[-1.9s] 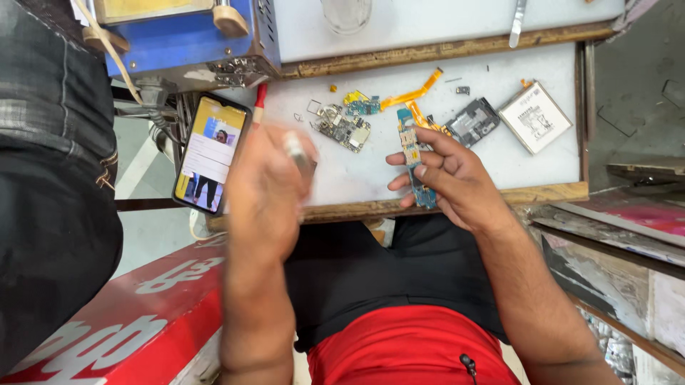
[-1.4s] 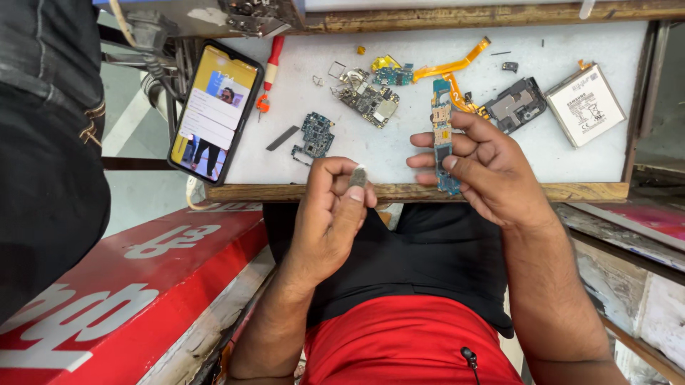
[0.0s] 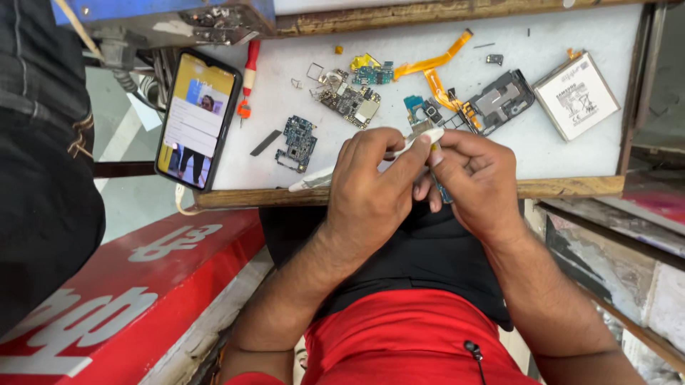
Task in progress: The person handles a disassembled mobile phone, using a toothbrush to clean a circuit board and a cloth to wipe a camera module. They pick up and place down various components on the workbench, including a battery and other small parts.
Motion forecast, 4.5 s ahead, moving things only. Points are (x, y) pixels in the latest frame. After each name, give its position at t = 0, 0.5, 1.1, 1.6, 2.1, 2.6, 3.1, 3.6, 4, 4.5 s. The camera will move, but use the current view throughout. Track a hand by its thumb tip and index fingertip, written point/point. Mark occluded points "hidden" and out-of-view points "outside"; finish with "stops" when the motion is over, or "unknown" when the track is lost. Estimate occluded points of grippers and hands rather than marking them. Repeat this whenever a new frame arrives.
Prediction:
long narrow blue circuit board: (435, 155) (426, 156) (430, 153) (433, 154) (437, 151) (430, 149) (434, 153) (438, 151) (433, 155) (422, 168)
white toothbrush: (364, 163) (370, 158) (363, 161) (360, 164) (358, 164) (366, 159) (354, 170) (360, 165) (268, 156) (253, 123)
left hand: (412, 171)/(422, 143) (413, 170)/(428, 139) (415, 170)/(424, 141) (417, 166)/(426, 138) (414, 164)/(424, 135) (418, 171)/(426, 139) (408, 162)/(419, 139) (407, 167)/(419, 142) (280, 136)/(273, 115) (331, 141)/(323, 100)
right hand: (434, 158)/(425, 140) (430, 159)/(415, 146) (436, 158)/(422, 143) (434, 158)/(421, 143) (438, 155)/(424, 137) (434, 156)/(419, 140) (438, 158)/(425, 135) (441, 156)/(424, 140) (442, 162)/(432, 134) (429, 175)/(415, 139)

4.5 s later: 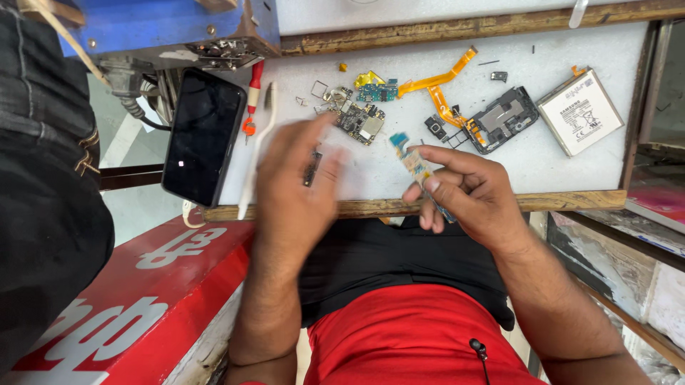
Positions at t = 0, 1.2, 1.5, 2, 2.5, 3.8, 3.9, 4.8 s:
long narrow blue circuit board: (426, 178) (424, 203) (424, 201) (409, 182) (411, 180) (400, 180) stops
thin gray metal blade: (271, 157) (271, 157) (271, 157) (271, 157) (271, 157) (278, 179) hidden hidden
left hand: (336, 156)/(328, 117) (380, 212)/(377, 190) (384, 211)/(378, 188) (378, 198)/(371, 169) (401, 193)/(399, 170) (298, 182)/(284, 168) (354, 197)/(350, 179) (403, 197)/(404, 183)
right hand: (433, 185)/(419, 149) (478, 223)/(489, 192) (472, 218)/(480, 189) (453, 194)/(454, 175) (468, 179)/(476, 179) (443, 186)/(448, 164) (445, 187)/(451, 163) (447, 189)/(447, 168)

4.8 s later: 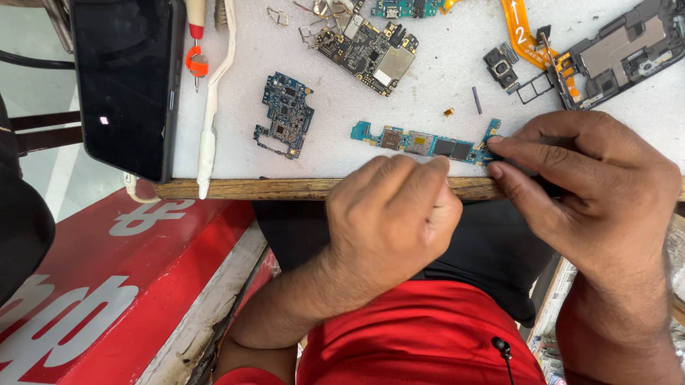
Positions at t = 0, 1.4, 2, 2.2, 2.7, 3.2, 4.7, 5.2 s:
left hand: (436, 177)/(441, 161) (437, 173)/(428, 170) (440, 171)/(430, 174) (439, 174)/(431, 175) (438, 172)/(432, 173) (443, 173)/(434, 171) (445, 175)/(437, 177) (446, 176)/(437, 178)
right hand: (497, 165)/(505, 137) (468, 169)/(477, 144) (470, 171)/(480, 145) (467, 169)/(477, 144) (469, 170)/(479, 146) (469, 169)/(479, 143) (479, 177)/(485, 149) (478, 172)/(483, 146)

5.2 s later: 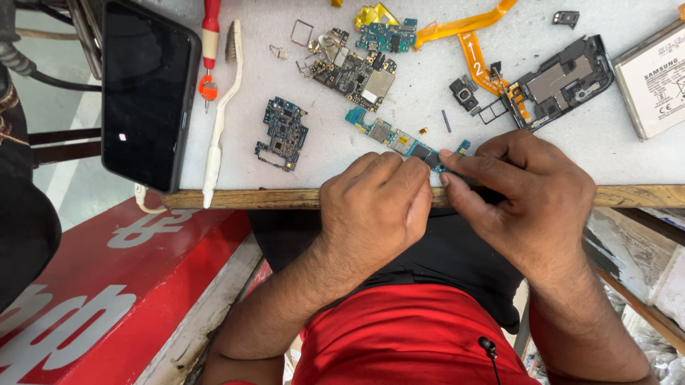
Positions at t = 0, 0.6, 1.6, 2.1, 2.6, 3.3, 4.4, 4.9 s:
long narrow blue circuit board: (412, 147) (411, 149) (413, 147) (414, 147) (416, 145) (472, 150) (438, 146) (439, 146)
thin gray metal blade: hidden hidden hidden hidden (379, 171) (344, 150) hidden hidden
left hand: (423, 179)/(415, 179) (418, 181)/(410, 185) (423, 177)/(418, 174) (424, 173)/(418, 171) (389, 175)/(384, 161) (345, 159)/(349, 144) (428, 178)/(430, 161) (426, 177)/(429, 162)
right hand: (452, 176)/(454, 153) (451, 178)/(454, 154) (450, 177)/(455, 155) (452, 177)/(454, 153) (448, 176)/(457, 147) (489, 191)/(492, 152) (461, 175)/(467, 124) (459, 176)/(470, 126)

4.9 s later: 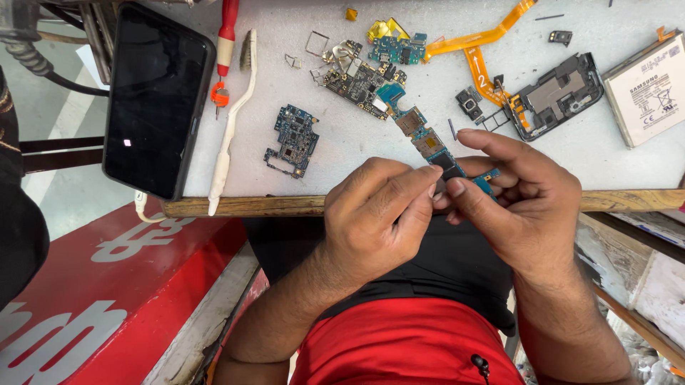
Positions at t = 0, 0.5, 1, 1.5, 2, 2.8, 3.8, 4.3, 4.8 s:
long narrow blue circuit board: (438, 154) (436, 150) (436, 142) (447, 144) (450, 138) (445, 137) (441, 145) stops
thin gray metal blade: hidden hidden hidden (430, 193) (435, 171) hidden (454, 164) hidden hidden
left hand: (428, 183)/(434, 167) (429, 180)/(435, 165) (430, 177)/(437, 161) (426, 189)/(419, 184) (432, 173)/(432, 160) (431, 172)/(450, 154) (446, 173)/(457, 152) (428, 177)/(451, 153) (436, 177)/(455, 155)
right hand: (458, 182)/(467, 135) (457, 178)/(465, 131) (455, 176)/(464, 128) (465, 171)/(468, 139) (467, 167)/(472, 132) (465, 166)/(468, 134) (461, 175)/(478, 127) stops

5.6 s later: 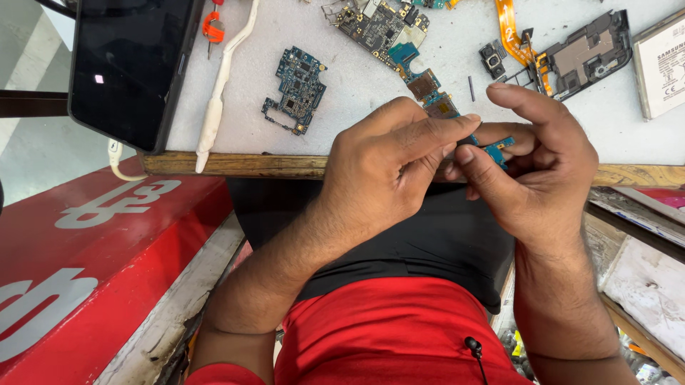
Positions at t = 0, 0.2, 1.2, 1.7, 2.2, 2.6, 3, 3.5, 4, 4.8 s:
long narrow blue circuit board: (446, 115) (448, 112) (450, 151) (458, 213) (460, 211) (459, 216) (460, 223) (434, 197) (443, 196) (449, 194)
thin gray metal blade: hidden (469, 137) (401, 96) stops
left hand: (448, 146)/(473, 118) (452, 150)/(465, 122) (409, 141)/(401, 104) (462, 243)/(460, 233) (459, 236)/(463, 235) (459, 240)/(463, 237) (461, 245)/(474, 215) (434, 224)/(435, 218) (442, 213)/(437, 214) (450, 209)/(442, 201)
right hand: (467, 149)/(498, 96) (473, 146)/(502, 97) (493, 162)/(484, 132) (505, 231)/(501, 185) (506, 228)/(497, 171) (504, 231)/(497, 172) (504, 229)/(519, 170) (489, 213)/(481, 141) (468, 227)/(487, 148) (477, 220)/(497, 141)

